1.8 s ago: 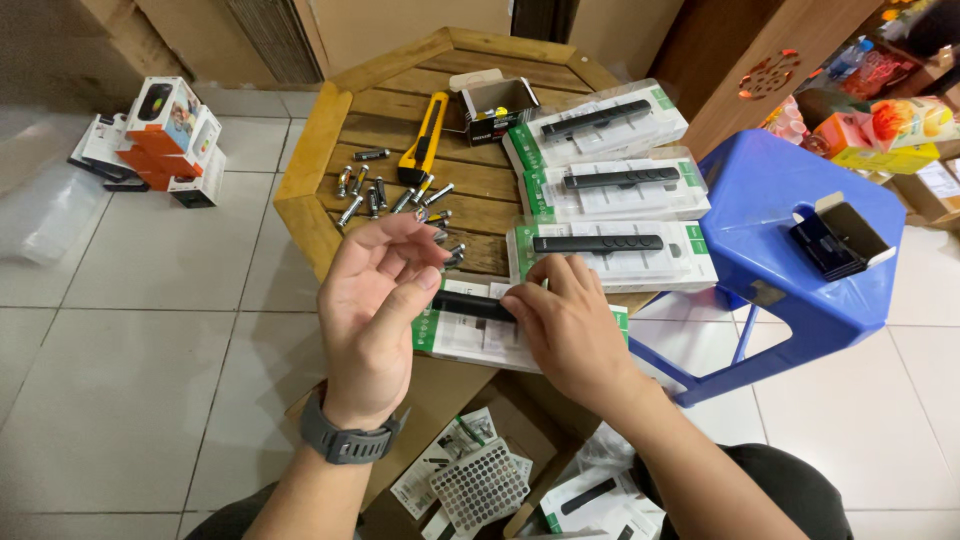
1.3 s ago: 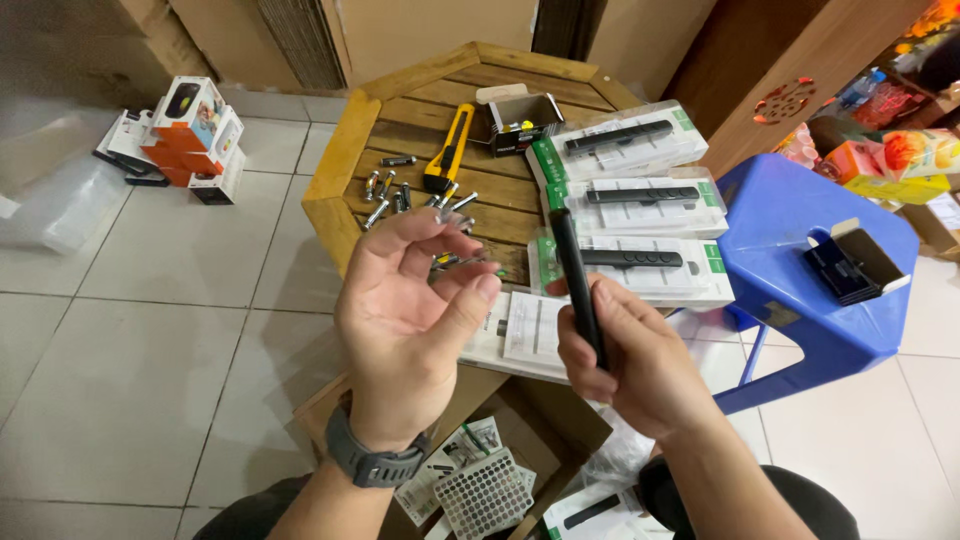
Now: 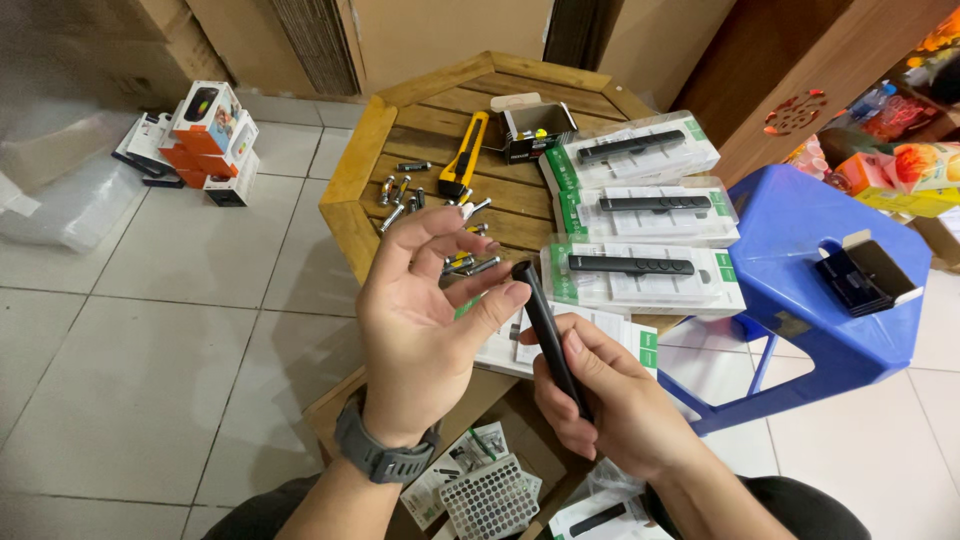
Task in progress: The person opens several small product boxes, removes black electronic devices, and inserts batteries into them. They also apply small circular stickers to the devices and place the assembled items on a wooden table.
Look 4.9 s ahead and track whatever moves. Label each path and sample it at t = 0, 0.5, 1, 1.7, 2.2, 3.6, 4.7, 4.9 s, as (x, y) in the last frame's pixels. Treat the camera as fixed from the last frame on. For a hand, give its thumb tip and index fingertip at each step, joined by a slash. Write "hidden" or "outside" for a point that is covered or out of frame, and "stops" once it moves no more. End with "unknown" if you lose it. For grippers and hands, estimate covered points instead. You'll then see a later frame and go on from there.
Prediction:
black laser pointer: (554, 342) (558, 315) (534, 320) (536, 329) stops
black laser pointer: (631, 266) (631, 266) (631, 266) (631, 266) (626, 266) (548, 340) (548, 339) (561, 320)
small round sticker: (466, 210) (426, 196) (453, 208) hidden hidden (459, 210) (458, 206) (452, 199)
left hand: (518, 292)/(466, 224) (473, 254)/(423, 201) (470, 258)/(448, 222) (510, 297)/(486, 230) (489, 278)/(465, 228) (512, 288)/(460, 222) (509, 287)/(456, 215) (504, 283)/(448, 208)
right hand: (575, 336)/(528, 342) (559, 338)/(553, 303) (542, 342)/(521, 306) (634, 273)/(622, 251) (625, 273)/(628, 258) (566, 345)/(544, 306) (571, 348)/(533, 324) (568, 344)/(557, 303)

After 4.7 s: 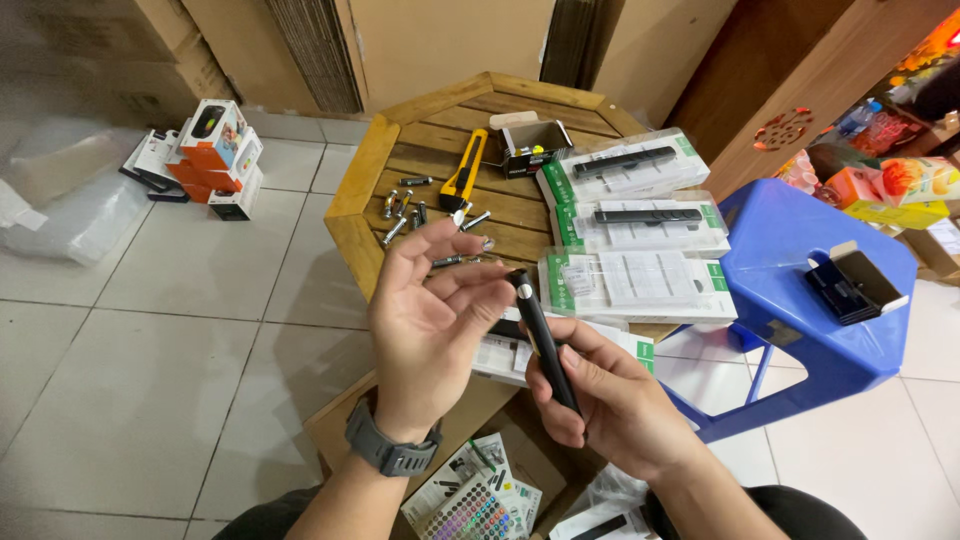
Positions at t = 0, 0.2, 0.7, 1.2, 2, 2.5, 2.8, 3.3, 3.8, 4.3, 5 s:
black laser pointer: (546, 345) (559, 327) (621, 272) stops
black laser pointer: (648, 216) (648, 216) (648, 216) (648, 216) (648, 216) (672, 179) (589, 326) (567, 354) (565, 358) (598, 343) (648, 217)
small round sticker: (459, 218) (453, 211) (447, 210) (445, 212) (434, 202) (431, 200) (483, 213) (514, 238) (512, 245) (502, 232) (481, 229)
left hand: (508, 295)/(457, 227) (503, 291)/(449, 220) (484, 276)/(446, 218) (476, 272)/(442, 220) (446, 255)/(436, 213) (455, 254)/(435, 209) (515, 283)/(481, 224) (540, 304)/(511, 246) (541, 307)/(511, 249) (528, 301)/(500, 238) (493, 273)/(483, 239)
right hand: (569, 355)/(532, 332) (566, 352)/(555, 311) (627, 287)/(610, 261) (636, 277)/(627, 251) (654, 223)/(650, 205) (685, 183)/(672, 179) (633, 326)/(582, 320) (592, 352)/(556, 340) (575, 363)/(559, 344) (629, 351)/(590, 332) (658, 228)/(643, 211)

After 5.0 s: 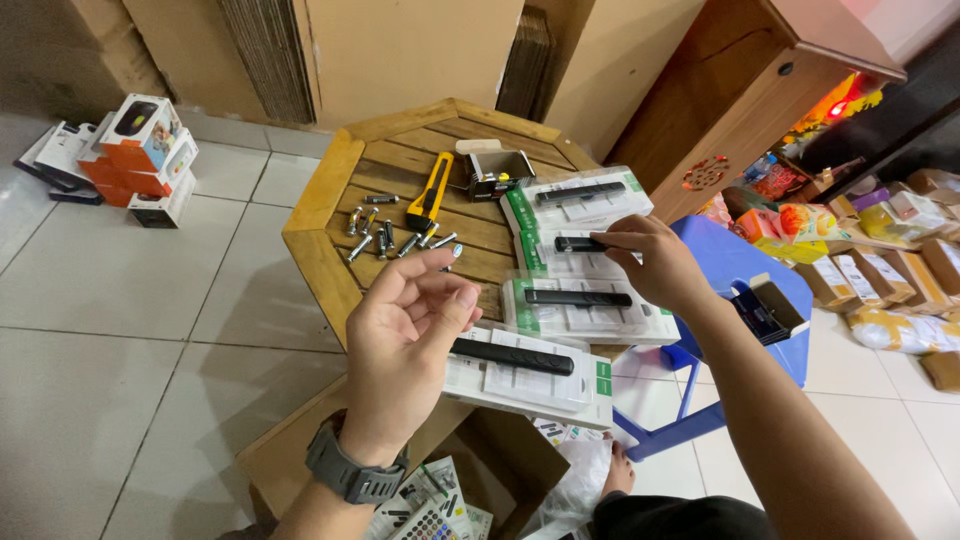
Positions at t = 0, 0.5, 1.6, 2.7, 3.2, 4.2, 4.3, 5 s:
black laser pointer: (581, 192) (581, 192) (578, 199) (636, 151) (543, 383) (535, 389) (535, 392) (601, 190)
small round sticker: (456, 251) (457, 249) (446, 243) (442, 236) (509, 262) hidden hidden hidden
left hand: (467, 294)/(456, 260) (462, 290)/(455, 258) (449, 282)/(444, 253) (448, 275)/(440, 244) (518, 330)/(507, 274) (515, 338)/(520, 329) (515, 341)/(518, 329) (467, 305)/(469, 287)
right hand: (607, 255)/(594, 238) (620, 252)/(597, 242) (578, 202)/(573, 190) (638, 158)/(624, 140) (556, 368)/(511, 377) (543, 380)/(521, 375) (546, 381)/(521, 379) (596, 205)/(594, 182)

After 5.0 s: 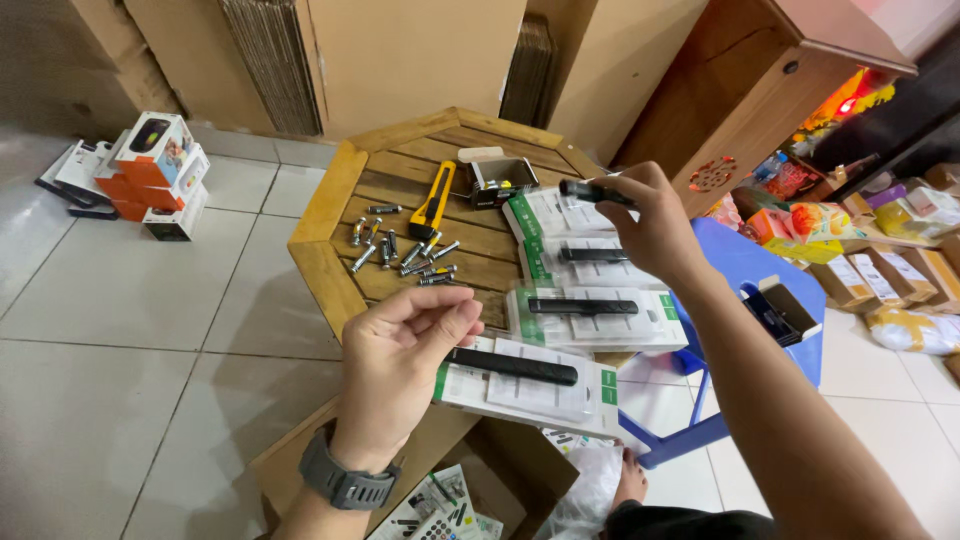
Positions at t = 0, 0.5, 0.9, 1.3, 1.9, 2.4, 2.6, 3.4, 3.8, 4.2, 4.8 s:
black laser pointer: (511, 366) (511, 366) (511, 366) (510, 361) (505, 424) outside outside outside outside outside outside
black laser pointer: (603, 195) (578, 207) stops
white and green product box: (525, 388) (525, 388) (525, 388) (520, 373) (531, 438) outside outside outside outside outside outside
clear plastic tray with leaflet: (518, 380) (518, 380) (518, 380) (512, 371) (509, 435) outside outside outside outside outside outside
left hand: (469, 314)/(470, 296) (459, 303)/(464, 288) (423, 276)/(426, 258) (399, 362)/(359, 345) (500, 420)/(481, 408) outside outside outside outside outside outside
right hand: (600, 210)/(596, 188) (578, 207)/(568, 190) (536, 348)/(526, 290) (507, 412)/(501, 338) (549, 494)/(555, 416) outside/(590, 537) outside outside outside outside outside

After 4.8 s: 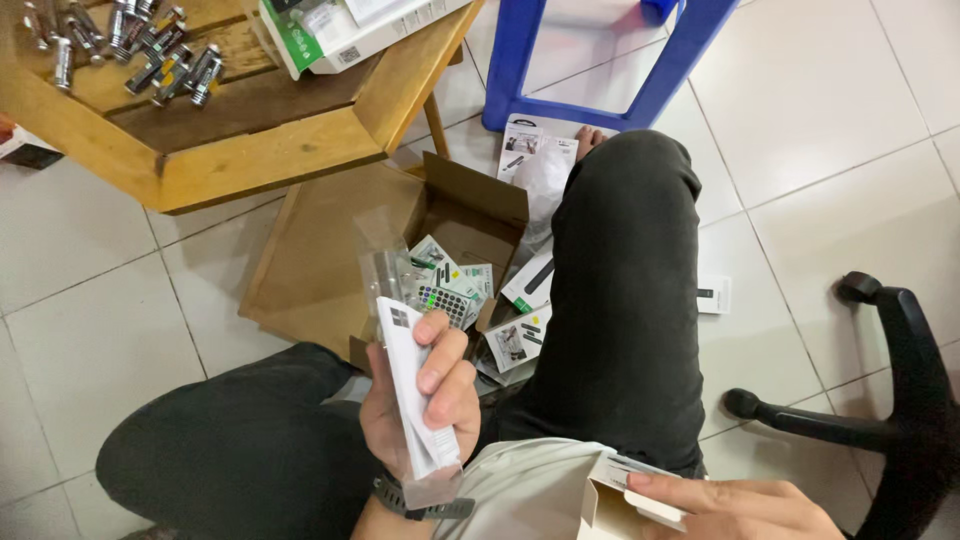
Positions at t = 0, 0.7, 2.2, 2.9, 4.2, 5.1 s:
black laser pointer: (424, 378) (375, 312) (622, 394) (655, 395) hidden hidden
white and green product box: (630, 503) (643, 480) (647, 429) (649, 410) (612, 427) (615, 445)
clear plastic tray with leaflet: (411, 368) (391, 312) (622, 383) (660, 380) (609, 416) (619, 426)
small black and silver battery: hidden hidden hidden (201, 95) (475, 317) (494, 320)
left hand: (371, 347)/(424, 339) (354, 314)/(393, 281) (651, 462)/(650, 386) (240, 87)/(204, 83) (480, 329)/(480, 301) (497, 341)/(486, 316)
right hand: (687, 530)/(702, 533) (706, 507)/(711, 498) (705, 412)/(688, 359) (709, 366)/(680, 352) (651, 398)/(609, 415) (676, 442)/(660, 406)

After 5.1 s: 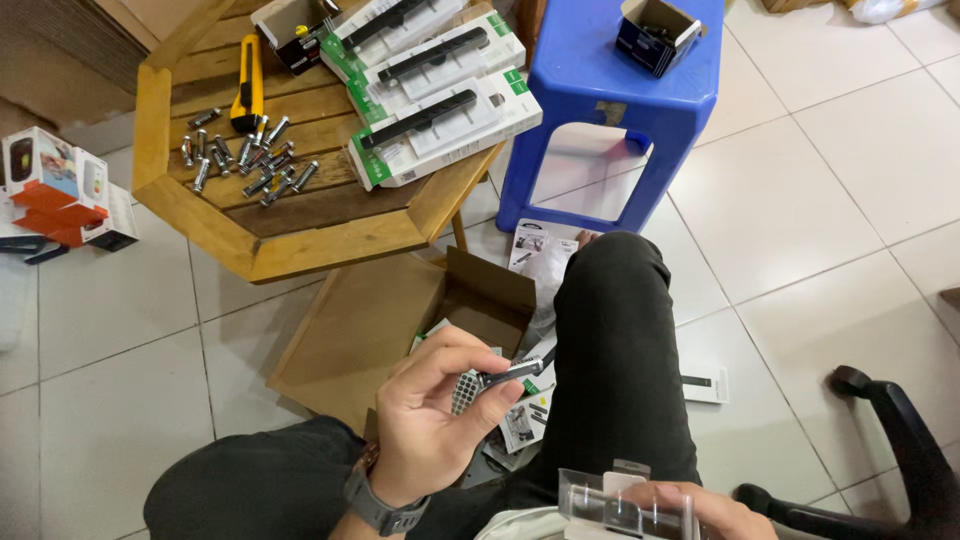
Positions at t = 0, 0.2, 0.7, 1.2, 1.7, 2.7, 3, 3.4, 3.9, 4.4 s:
white and green product box: (622, 525) (626, 526) outside (642, 515) (683, 510) (650, 489) (639, 473) (624, 526) (619, 527) (619, 518)
clear plastic tray with leaflet: (626, 504) (627, 502) outside (652, 537) (697, 502) (647, 462) (636, 448) (620, 513) stops
small black and silver battery: (511, 372) (520, 378) outside hidden hidden hidden hidden hidden hidden hidden
left hand: (513, 391)/(505, 368) (526, 396)/(519, 369) outside/(569, 538) outside (641, 505)/(668, 479) (654, 511)/(664, 514) (649, 507)/(646, 501) outside outside/(623, 539) outside/(608, 526)
right hand: (682, 521)/(664, 482) (684, 507)/(657, 483) outside outside/(651, 526) (709, 538)/(782, 515) (652, 517)/(733, 497) (652, 501)/(717, 479) outside/(632, 431) outside/(604, 469) outside/(574, 470)

